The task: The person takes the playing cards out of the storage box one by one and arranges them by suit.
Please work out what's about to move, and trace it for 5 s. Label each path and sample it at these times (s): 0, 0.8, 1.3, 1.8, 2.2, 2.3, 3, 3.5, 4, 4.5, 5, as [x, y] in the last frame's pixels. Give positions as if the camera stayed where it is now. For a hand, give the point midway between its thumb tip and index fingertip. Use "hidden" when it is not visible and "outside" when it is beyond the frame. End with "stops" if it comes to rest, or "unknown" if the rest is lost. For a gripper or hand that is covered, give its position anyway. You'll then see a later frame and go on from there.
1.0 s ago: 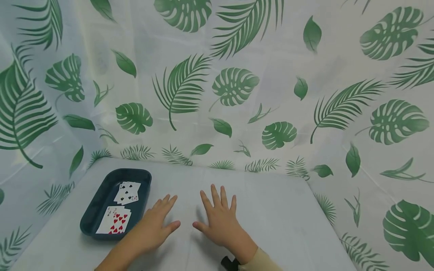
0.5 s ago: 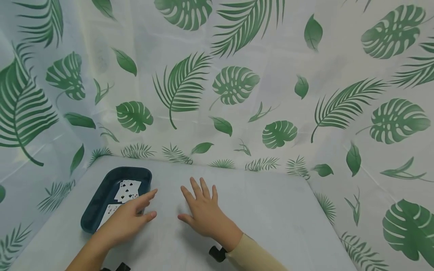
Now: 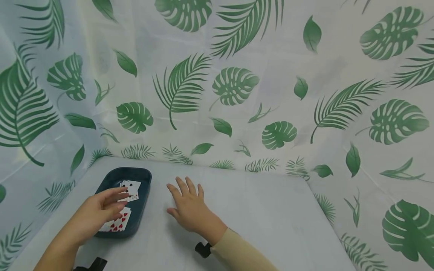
left hand: [135, 194] [91, 194] [97, 197] [99, 198] [104, 199] [105, 199] [108, 203] stops
right hand: [175, 196] [156, 194] [149, 192] [143, 189] [139, 190] [139, 190] [136, 191] stops

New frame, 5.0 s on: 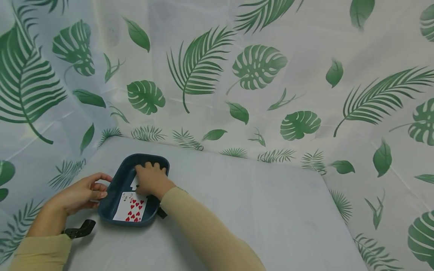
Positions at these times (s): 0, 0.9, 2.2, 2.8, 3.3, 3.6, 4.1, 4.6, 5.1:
five of spades playing card: [136, 182] [134, 184] [134, 184] [134, 184] [138, 181] [139, 183] [138, 184] [142, 182] [159, 175]
right hand: [144, 178] [144, 178] [141, 184] [141, 185] [145, 179] [148, 185] [146, 182] [147, 180] [164, 173]

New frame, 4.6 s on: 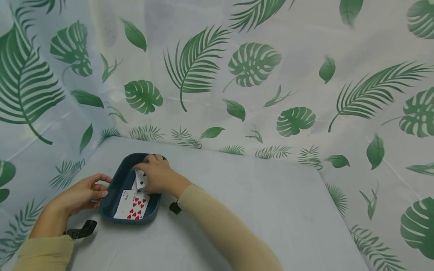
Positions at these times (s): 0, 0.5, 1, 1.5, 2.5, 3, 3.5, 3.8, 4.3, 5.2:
five of spades playing card: [142, 179] [158, 173] [175, 175] [182, 179] [185, 183] stops
right hand: [146, 179] [163, 171] [181, 173] [187, 177] [191, 181] [183, 175] [157, 176] [149, 181] [146, 183] [147, 186]

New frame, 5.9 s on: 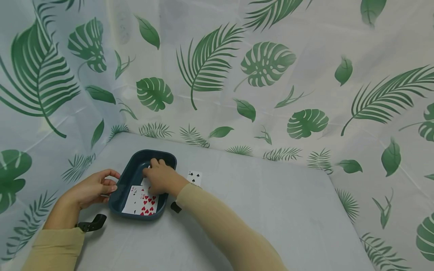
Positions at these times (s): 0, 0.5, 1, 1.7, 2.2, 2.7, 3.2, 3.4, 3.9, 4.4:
eight of hearts playing card: [146, 181] [146, 181] [146, 180] [149, 174] [176, 175] [200, 180] [210, 183] [211, 185] [210, 184] hidden
right hand: [155, 183] [155, 184] [154, 184] [152, 174] [178, 175] [203, 181] [213, 184] [215, 186] [214, 185] [200, 176]

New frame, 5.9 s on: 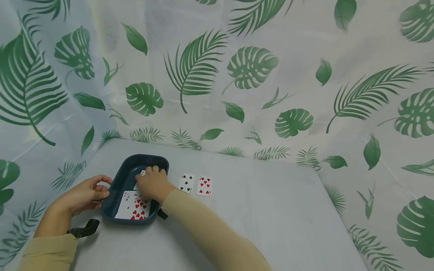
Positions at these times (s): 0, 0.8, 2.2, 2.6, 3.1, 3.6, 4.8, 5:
two of clubs playing card: [141, 177] [141, 178] [145, 178] [160, 178] [183, 180] [202, 184] [222, 189] [222, 189]
right hand: [147, 187] [146, 187] [151, 176] [165, 177] [189, 178] [207, 182] [227, 188] [227, 187]

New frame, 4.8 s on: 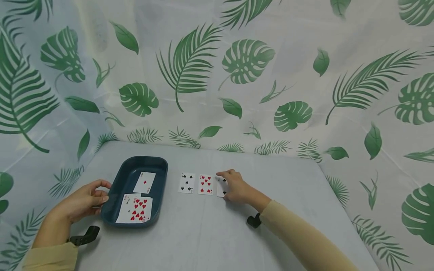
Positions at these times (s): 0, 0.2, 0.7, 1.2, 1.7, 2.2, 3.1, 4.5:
right hand: [228, 185] [227, 185] [216, 180] [176, 183] [154, 181] [144, 181] [146, 182] [142, 181]

